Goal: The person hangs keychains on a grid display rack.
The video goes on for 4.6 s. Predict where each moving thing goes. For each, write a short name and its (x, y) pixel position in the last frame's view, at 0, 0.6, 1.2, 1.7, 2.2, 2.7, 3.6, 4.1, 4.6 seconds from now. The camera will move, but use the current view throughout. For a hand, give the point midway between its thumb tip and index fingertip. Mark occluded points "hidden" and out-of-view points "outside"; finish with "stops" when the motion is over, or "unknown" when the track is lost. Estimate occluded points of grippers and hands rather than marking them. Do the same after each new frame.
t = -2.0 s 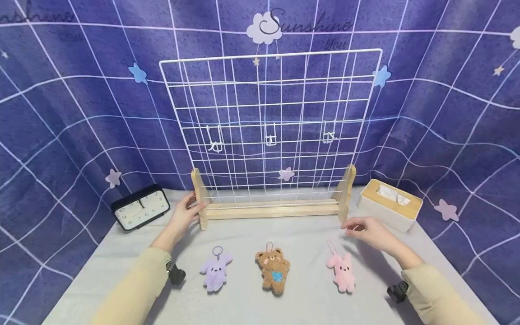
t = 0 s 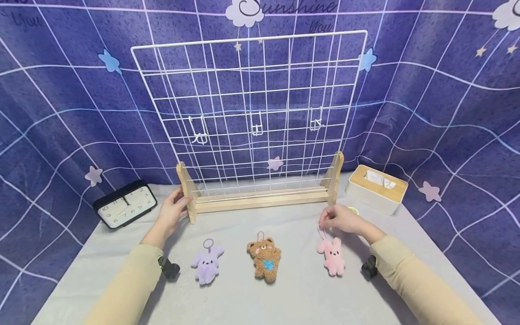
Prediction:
pink plush bunny keychain: (333, 256) (333, 256) (333, 254) (330, 245) (321, 228) (317, 212) (318, 173) (317, 163) (318, 155)
right hand: (316, 225) (315, 222) (316, 218) (315, 210) (313, 199) (313, 181) (318, 140) (319, 126) (321, 118)

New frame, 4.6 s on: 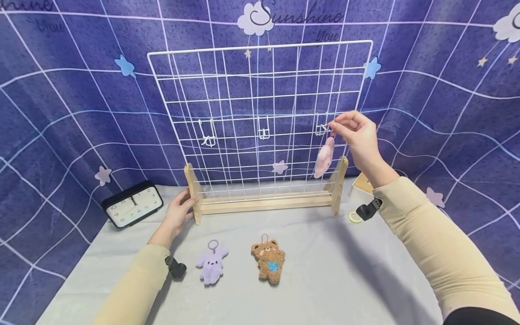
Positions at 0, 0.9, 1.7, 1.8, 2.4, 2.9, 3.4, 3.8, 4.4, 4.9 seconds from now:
right hand: (327, 122) (320, 128) (325, 130) (327, 132) (315, 153) (284, 188) (266, 213) (260, 225) (258, 233) (259, 234)

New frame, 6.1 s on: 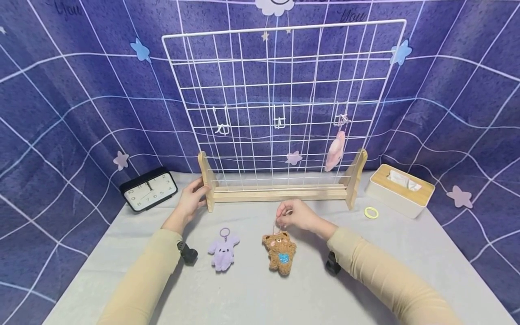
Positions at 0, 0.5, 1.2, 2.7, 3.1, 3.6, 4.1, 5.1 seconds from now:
brown plush bear keychain: (279, 252) (282, 251) (283, 236) (278, 193) (278, 178) (279, 168) (280, 159) (279, 155)
right hand: (273, 220) (271, 214) (271, 201) (272, 160) (273, 147) (275, 133) (276, 123) (278, 121)

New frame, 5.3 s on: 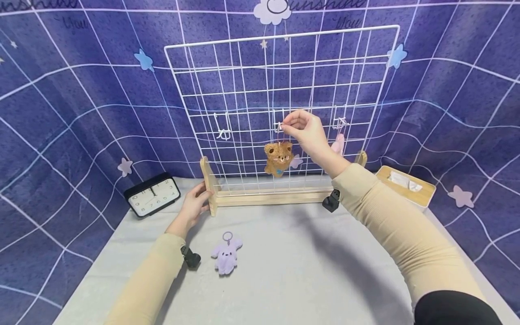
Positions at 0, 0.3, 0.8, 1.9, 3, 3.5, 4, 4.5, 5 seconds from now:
right hand: (277, 125) (277, 124) (279, 122) (270, 162) (236, 219) (224, 231) (221, 237) stops

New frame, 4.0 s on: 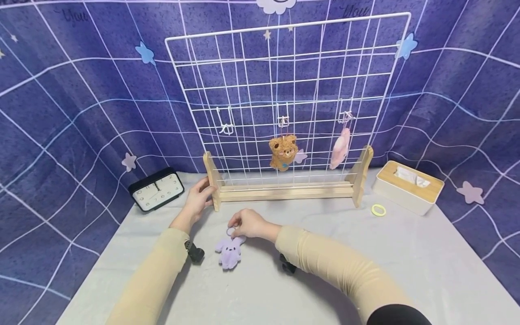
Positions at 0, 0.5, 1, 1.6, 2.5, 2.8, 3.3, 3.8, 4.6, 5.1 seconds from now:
purple plush bunny keychain: (230, 251) (230, 251) (230, 251) (230, 252) (230, 250) (229, 243) (226, 222) (224, 195) (222, 173) (223, 163)
right hand: (225, 232) (226, 233) (228, 231) (228, 231) (225, 222) (222, 218) (219, 202) (217, 174) (215, 145) (217, 135)

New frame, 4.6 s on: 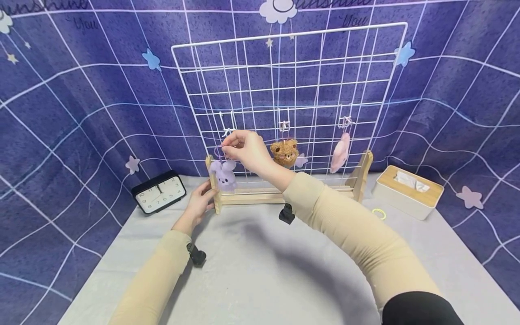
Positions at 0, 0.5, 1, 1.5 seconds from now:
purple plush bunny keychain: (224, 175) (226, 165) (228, 163) (229, 159)
right hand: (218, 148) (220, 138) (223, 137) (225, 135)

